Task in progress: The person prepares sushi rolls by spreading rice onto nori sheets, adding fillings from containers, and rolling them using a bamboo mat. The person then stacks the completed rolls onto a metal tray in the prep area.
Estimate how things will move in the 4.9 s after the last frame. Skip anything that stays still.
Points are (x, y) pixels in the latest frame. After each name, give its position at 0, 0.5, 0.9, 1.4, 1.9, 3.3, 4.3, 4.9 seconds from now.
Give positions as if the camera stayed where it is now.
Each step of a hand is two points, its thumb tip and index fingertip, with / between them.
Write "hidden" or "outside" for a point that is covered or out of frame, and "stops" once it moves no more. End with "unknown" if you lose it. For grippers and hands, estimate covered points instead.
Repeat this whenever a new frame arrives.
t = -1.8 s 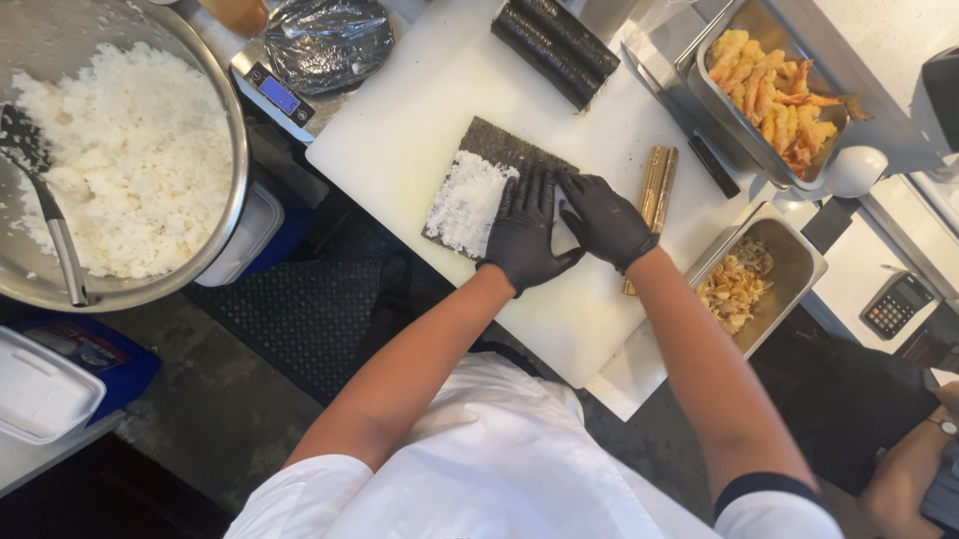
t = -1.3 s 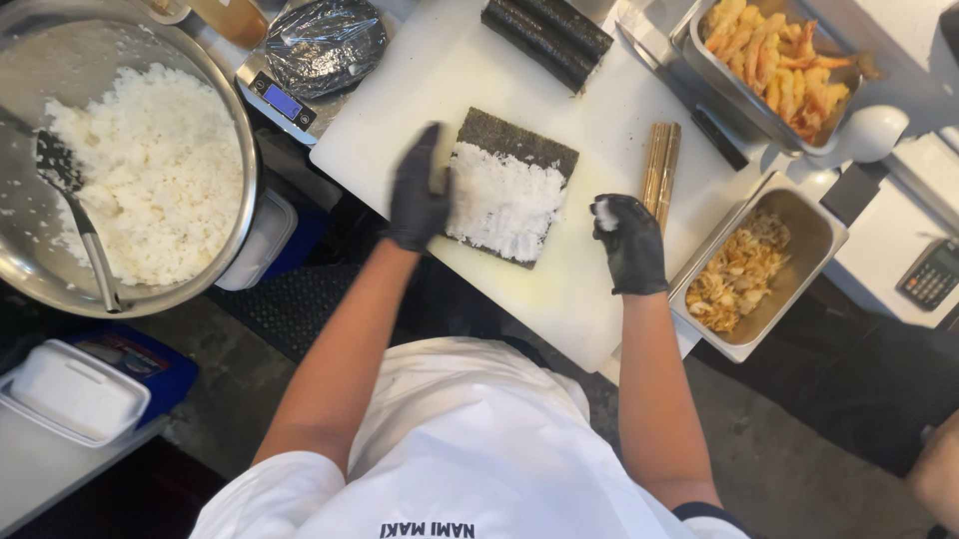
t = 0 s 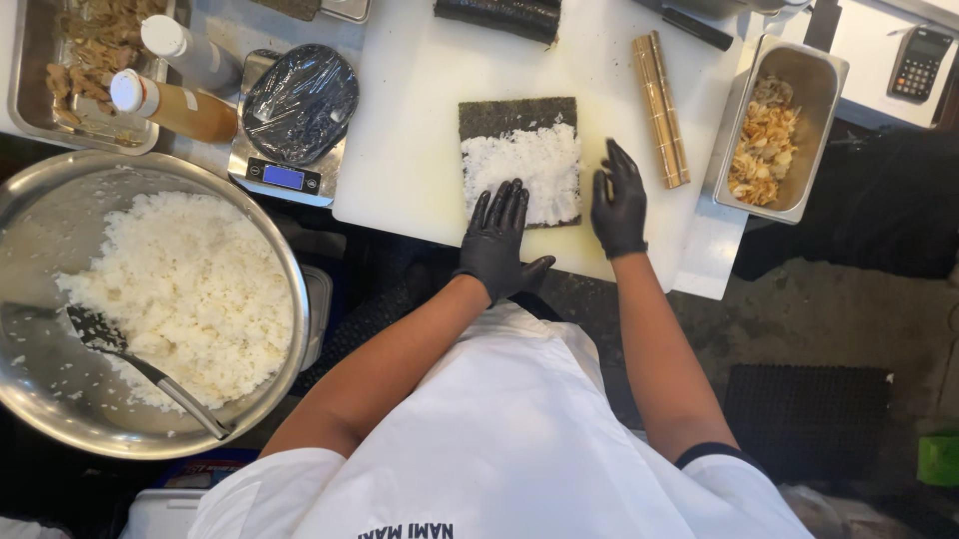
left hand: (549, 261)/(518, 190) (519, 170)/(510, 132) (480, 136)/(493, 94) (20, 259)/outside outside outside outside outside
right hand: (597, 174)/(610, 143) (536, 164)/(533, 133) (498, 128)/(492, 111) outside outside outside outside outside

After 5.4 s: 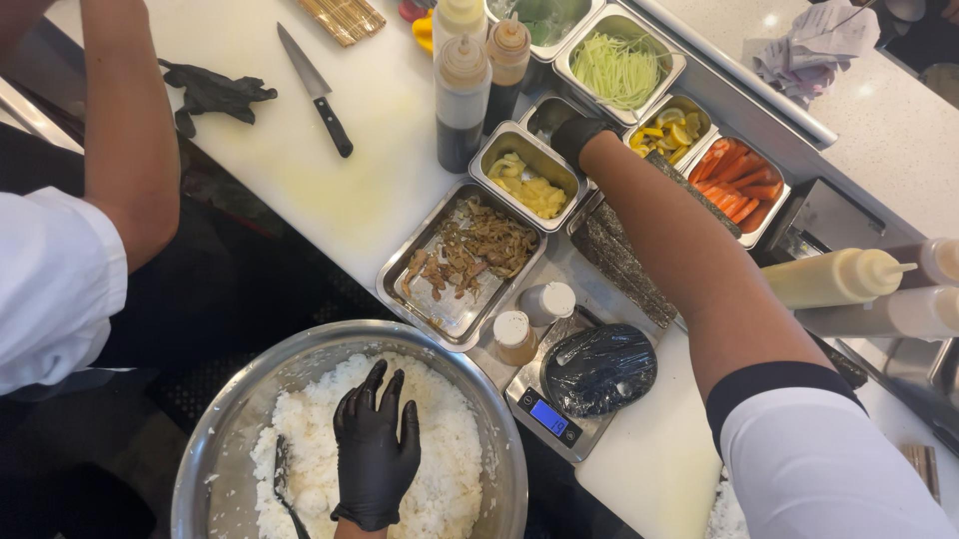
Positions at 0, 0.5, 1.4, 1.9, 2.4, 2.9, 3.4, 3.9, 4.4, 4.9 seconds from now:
strip of cream cheese: hidden hidden (630, 379) outside outside outside outside outside outside outside
left hand: (409, 410)/(397, 375) (411, 415)/(401, 379) (615, 447)/(600, 396) outside outside outside outside outside outside outside
right hand: (581, 164)/(572, 161) (571, 153)/(569, 153) (652, 394)/(628, 377) outside outside outside outside outside outside outside

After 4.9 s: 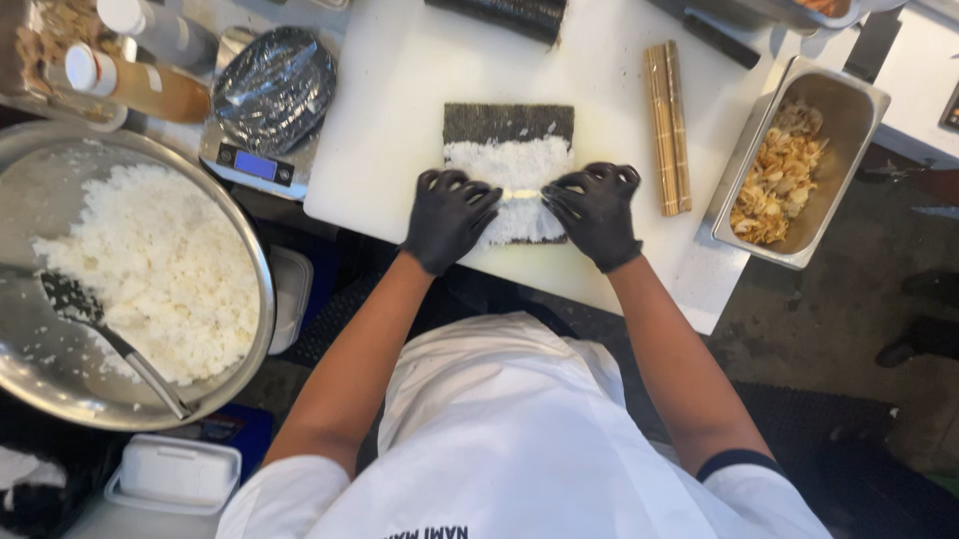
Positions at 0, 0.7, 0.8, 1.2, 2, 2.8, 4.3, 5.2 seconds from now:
strip of cream cheese: (520, 195) (520, 183) (492, 135) stops
small piece of cream cheese: hidden hidden (599, 156) (463, 64) hidden hidden hidden hidden
bunch of brown meat strips: hidden hidden hidden hidden outside outside outside (496, 140)
left hand: (491, 214)/(495, 195) (496, 195)/(500, 161) (445, 194)/(441, 155) (294, 261)/(275, 227) outside outside outside (482, 131)/(473, 127)
right hand: (548, 204)/(547, 197) (584, 183)/(584, 166) (603, 166)/(606, 145) (517, 44)/(495, 29) outside outside outside (516, 147)/(509, 128)

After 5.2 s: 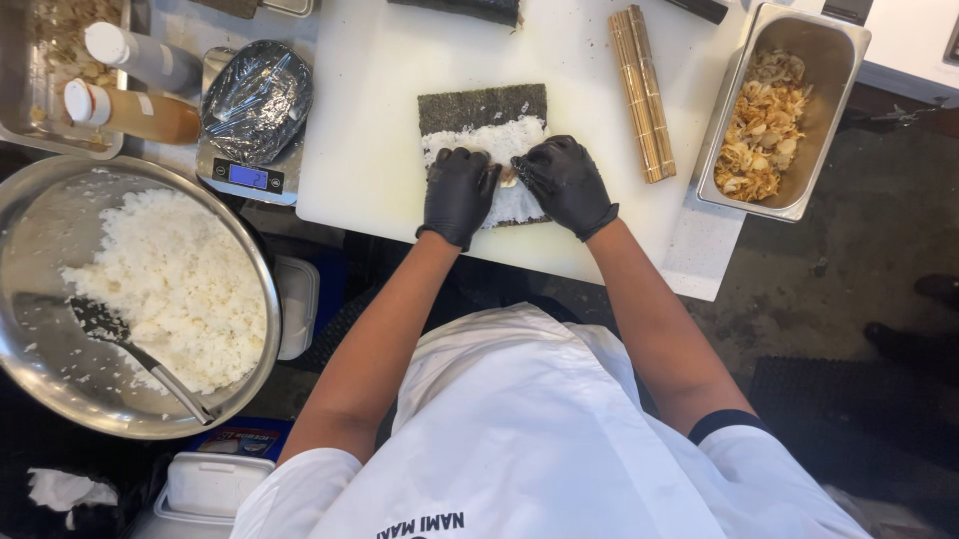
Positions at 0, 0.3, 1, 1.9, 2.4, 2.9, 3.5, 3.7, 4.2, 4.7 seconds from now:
bunch of brown meat strips: (506, 175) (473, 171) (480, 173) (483, 181) (504, 180) (520, 166) (581, 155) stops
handful of golden fried shreds: hidden hidden hidden hidden hidden (773, 130) (805, 101) (823, 106) (812, 120) (835, 117)
left hand: (492, 170)/(484, 167) (455, 153)/(455, 134) (466, 192)/(474, 176) (474, 192)/(480, 176) (479, 193)/(487, 171) (498, 185)/(506, 154) (544, 237)/(560, 209) (548, 252)/(561, 229) (591, 253)/(598, 228) (592, 262)/(597, 228)
right hand: (525, 178)/(516, 163) (492, 190)/(489, 157) (491, 183)/(485, 158) (490, 187)/(487, 168) (541, 185)/(535, 168) (755, 128)/(767, 108) (799, 116)/(808, 97) (814, 116)/(824, 97) (801, 129)/(810, 109) (817, 132)/(829, 104)

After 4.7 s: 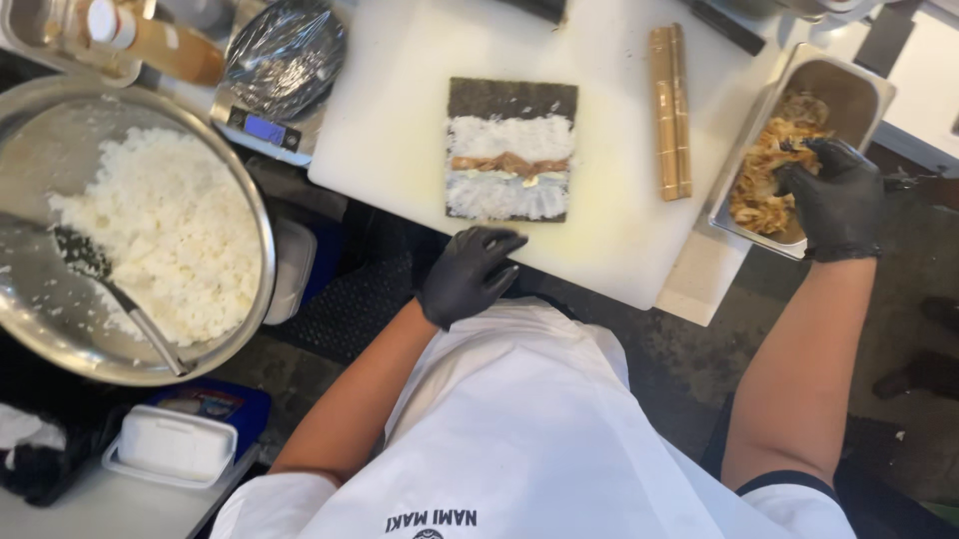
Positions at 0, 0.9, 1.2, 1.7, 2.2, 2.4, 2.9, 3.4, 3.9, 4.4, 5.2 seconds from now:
handful of golden fried shreds: (794, 160) (517, 157) (524, 156) (532, 152) (537, 142) (537, 142) (537, 142) (537, 142) (498, 134) (498, 142) (506, 140)
small clump of golden fried shreds: hidden (723, 164) (723, 164) (723, 164) (724, 145) (725, 137) hidden hidden hidden hidden hidden
left hand: (514, 273)/(524, 238) (499, 159)/(508, 144) (516, 184)/(513, 148) (501, 171)/(512, 154) (619, 189)/(626, 162) (613, 179)/(618, 178) (682, 170)/(685, 159) (521, 176)/(534, 149) (483, 163)/(487, 128) (502, 166)/(510, 130) (463, 111)/(449, 103)
right hand: (777, 173)/(795, 145) (552, 171)/(546, 147) (539, 183)/(541, 139) (564, 177)/(560, 156) (722, 157)/(719, 165) (729, 144)/(731, 148) (761, 195)/(786, 164) (628, 159)/(628, 142) (553, 153)/(547, 143) (514, 161)/(504, 141) (477, 105)/(489, 98)

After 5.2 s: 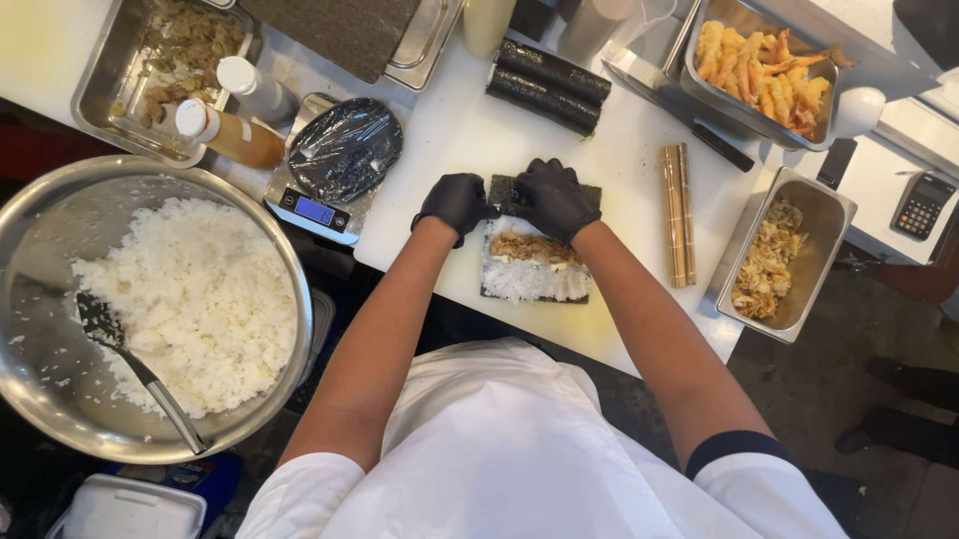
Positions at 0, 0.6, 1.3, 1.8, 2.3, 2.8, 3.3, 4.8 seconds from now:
left hand: (497, 213)/(482, 204) (496, 179)/(478, 181) (488, 161)/(474, 177) (491, 164)/(467, 180) (499, 164)/(464, 182) (498, 162)/(466, 182) (499, 158)/(467, 178) (491, 162)/(461, 182)
right hand: (510, 208)/(520, 201) (503, 193)/(528, 177) (513, 197)/(547, 179) (526, 174)/(549, 167) (537, 183)/(549, 165) (539, 203)/(562, 191) (568, 175)/(587, 174) (564, 180)/(598, 176)

